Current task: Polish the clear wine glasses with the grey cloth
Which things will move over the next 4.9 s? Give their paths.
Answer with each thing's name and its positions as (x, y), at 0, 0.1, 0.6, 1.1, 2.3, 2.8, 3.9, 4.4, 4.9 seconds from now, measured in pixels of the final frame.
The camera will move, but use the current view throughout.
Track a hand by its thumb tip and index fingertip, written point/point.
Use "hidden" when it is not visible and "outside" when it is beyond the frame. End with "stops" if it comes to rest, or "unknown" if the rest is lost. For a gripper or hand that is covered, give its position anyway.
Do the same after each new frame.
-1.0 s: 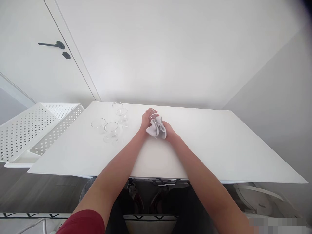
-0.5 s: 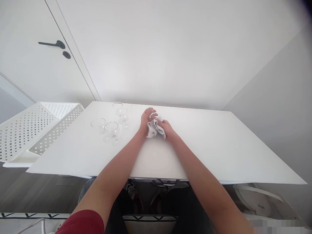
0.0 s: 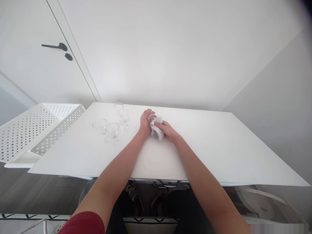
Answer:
grey cloth: (157, 129) (159, 127) (175, 119) (164, 118) (162, 122) (168, 121) (165, 122) (165, 121) (162, 123)
clear wine glass: (152, 119) (153, 119) (157, 117) (150, 113) (153, 113) (153, 113) (158, 115) (157, 115) (154, 113)
left hand: (150, 108)/(151, 112) (150, 108)/(151, 111) (161, 114)/(154, 110) (157, 111)/(147, 108) (162, 115)/(151, 108) (158, 112)/(149, 107) (163, 117)/(155, 108) (163, 116)/(154, 108) (161, 114)/(152, 107)
right hand: (155, 122)/(154, 124) (156, 122)/(155, 123) (179, 115)/(179, 116) (169, 114)/(166, 113) (165, 116)/(165, 116) (171, 116)/(171, 115) (167, 115)/(166, 115) (171, 114)/(169, 114) (169, 113)/(167, 114)

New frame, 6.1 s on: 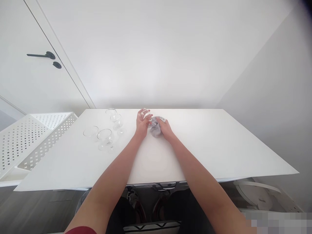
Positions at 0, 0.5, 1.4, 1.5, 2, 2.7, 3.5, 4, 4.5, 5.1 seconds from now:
grey cloth: (156, 127) (152, 127) (153, 130) (152, 130) hidden hidden (141, 127) (144, 125) (158, 128) (157, 122)
clear wine glass: (146, 117) (141, 117) (145, 117) (147, 118) (152, 118) (189, 113) stops
clear wine glass: (117, 122) (117, 122) (117, 122) (117, 122) (117, 122) (117, 122) (117, 122) (134, 111) (148, 115) (148, 117)
left hand: (150, 115)/(145, 110) (146, 113)/(142, 110) (151, 115)/(143, 107) (153, 116)/(146, 107) (157, 119)/(148, 107) (152, 114)/(148, 110) unknown
right hand: (157, 117)/(156, 121) (148, 128)/(149, 129) (152, 131)/(146, 131) (152, 131)/(147, 132) (153, 131)/(150, 130) (172, 126)/(175, 126) (140, 124)/(135, 115) (142, 115)/(141, 115) (159, 115)/(160, 117) (158, 116)/(162, 118)

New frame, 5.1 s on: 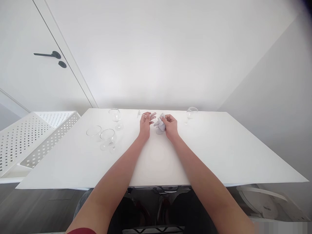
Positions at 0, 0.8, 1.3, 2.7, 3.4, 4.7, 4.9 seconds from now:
grey cloth: (160, 124) (151, 120) (155, 122) (155, 120) (157, 121) (170, 118) (175, 111)
clear wine glass: (152, 118) (144, 116) (149, 117) (150, 115) (153, 115) (168, 121) (159, 120)
left hand: (148, 113)/(150, 115) (140, 112)/(144, 113) (144, 112)/(147, 112) (152, 114)/(154, 113) (155, 116)/(155, 113) (166, 130)/(168, 121) (164, 126)/(164, 121)
right hand: (162, 118)/(165, 120) (154, 123)/(152, 119) (155, 122)/(152, 122) (155, 121)/(153, 116) (160, 117)/(157, 119) (176, 112)/(174, 114) (177, 113)/(176, 114)

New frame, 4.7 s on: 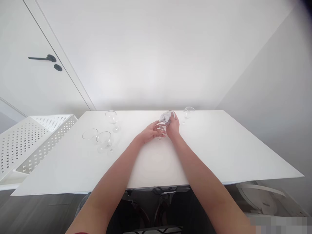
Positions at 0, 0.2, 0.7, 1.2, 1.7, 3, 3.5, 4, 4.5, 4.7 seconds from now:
grey cloth: (167, 118) (171, 112) (155, 118) (157, 119) (155, 122) (157, 119) (162, 120) (159, 121) (160, 122) (163, 120)
clear wine glass: (164, 122) (156, 121) (145, 117) (148, 118) (144, 117) (148, 119) (155, 119) (158, 119) stops
left hand: (163, 131)/(165, 122) (160, 127)/(161, 121) (153, 117)/(150, 117) (156, 118)/(152, 119) (153, 118)/(148, 120) (155, 118)/(152, 118) (159, 121)/(157, 118) (161, 125)/(160, 126) (161, 127)/(159, 131) (161, 123)/(158, 131)
right hand: (172, 113)/(170, 115) (173, 113)/(172, 114) (155, 122)/(157, 113) (159, 115)/(157, 117) (162, 115)/(160, 114) (164, 118)/(165, 120) (171, 112)/(164, 114) (170, 111)/(161, 118) (164, 113)/(164, 112) (173, 112)/(162, 114)

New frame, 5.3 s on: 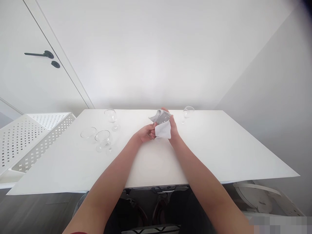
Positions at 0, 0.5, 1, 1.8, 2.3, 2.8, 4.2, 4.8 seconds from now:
grey cloth: (162, 125) (160, 121) (160, 125) (155, 119) (158, 121) (163, 123) (153, 132) (151, 131)
clear wine glass: (161, 120) (160, 119) (158, 119) (155, 119) (158, 120) (161, 122) (148, 122) (149, 119)
left hand: (160, 127)/(152, 131) (158, 127)/(155, 131) (157, 120)/(152, 130) (156, 123)/(150, 127) (158, 132)/(152, 131) (162, 127)/(157, 131) (141, 112)/(150, 116) (144, 113)/(150, 112)
right hand: (171, 114)/(163, 110) (158, 117)/(162, 111) (171, 113)/(158, 115) (160, 114)/(159, 112) (157, 116)/(164, 113) (166, 112)/(161, 115) (150, 129)/(147, 125) (148, 126)/(147, 127)

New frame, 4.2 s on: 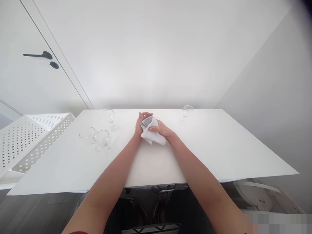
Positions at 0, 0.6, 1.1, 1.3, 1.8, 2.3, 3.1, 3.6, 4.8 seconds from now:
grey cloth: (152, 131) (150, 130) (151, 129) (150, 129) (155, 121) (150, 124) (151, 123) (148, 123) (154, 121)
clear wine glass: (147, 121) (148, 118) (148, 119) (147, 118) (147, 120) (143, 118) (144, 117) hidden (147, 114)
left hand: (140, 111)/(149, 115) (142, 112)/(149, 112) (148, 113)/(148, 112) (146, 113)/(149, 112) (141, 111)/(146, 112) (138, 111)/(143, 113) (145, 112)/(147, 112) unknown
right hand: (149, 129)/(147, 125) (147, 126)/(146, 127) (146, 128)/(145, 123) (146, 125)/(146, 123) (158, 116)/(157, 119) (154, 115)/(145, 118) (149, 125)/(147, 124) (147, 126)/(147, 125) (151, 124)/(150, 120)

